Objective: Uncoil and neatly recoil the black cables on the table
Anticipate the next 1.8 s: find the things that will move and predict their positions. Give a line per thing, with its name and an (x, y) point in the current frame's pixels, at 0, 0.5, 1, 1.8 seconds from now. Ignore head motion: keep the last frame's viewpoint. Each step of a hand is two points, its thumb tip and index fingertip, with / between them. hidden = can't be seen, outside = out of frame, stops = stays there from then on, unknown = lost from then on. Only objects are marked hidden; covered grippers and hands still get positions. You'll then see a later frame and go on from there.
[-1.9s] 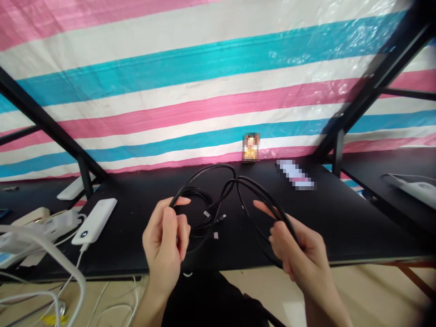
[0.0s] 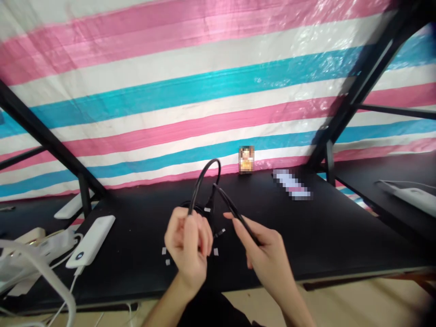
thick black cable: (215, 202) (240, 230) (243, 231) (255, 212)
left hand: (190, 216)/(199, 231) (220, 219)/(215, 236) (204, 206)/(209, 206) (121, 199)/(137, 215)
right hand: (235, 221)/(224, 215) (259, 242)/(247, 226) (278, 256)/(265, 238) (328, 201)/(310, 204)

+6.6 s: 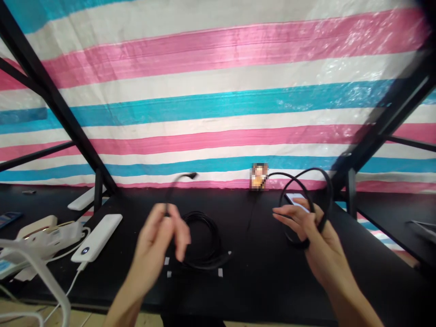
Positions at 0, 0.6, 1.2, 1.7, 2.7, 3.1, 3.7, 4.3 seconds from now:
thick black cable: (262, 213) (249, 254) (260, 260) (231, 246) (219, 266) (234, 256) (224, 252) (218, 265)
left hand: (172, 216)/(178, 226) (241, 238)/(240, 235) (217, 240)/(207, 271) (198, 244)/(194, 274) (185, 246)/(182, 254) (209, 252)/(206, 269) (197, 249)/(197, 246) (193, 253)/(198, 247)
right hand: (303, 214)/(290, 205) (253, 278)/(246, 247) (294, 247)/(288, 239) (268, 235)/(259, 246) (248, 238)/(230, 243) (279, 232)/(260, 246) (244, 237)/(242, 244) (229, 243)/(230, 242)

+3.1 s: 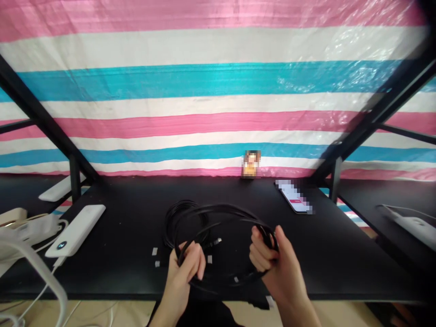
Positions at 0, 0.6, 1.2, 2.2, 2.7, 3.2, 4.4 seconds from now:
thick black cable: (225, 247) (214, 242) (208, 255) (183, 230) (190, 228) (190, 222) (190, 228)
left hand: (198, 244)/(195, 260) (185, 242)/(186, 237) (181, 245)/(187, 237) (160, 221)/(162, 224) (195, 246)/(204, 249) (183, 239)/(171, 226) (166, 228)/(165, 227)
right hand: (274, 224)/(253, 237) (236, 228)/(233, 234) (220, 234)/(220, 232) (203, 225)/(202, 228) (212, 221)/(205, 217) (204, 229)/(206, 216) (218, 220)/(218, 213)

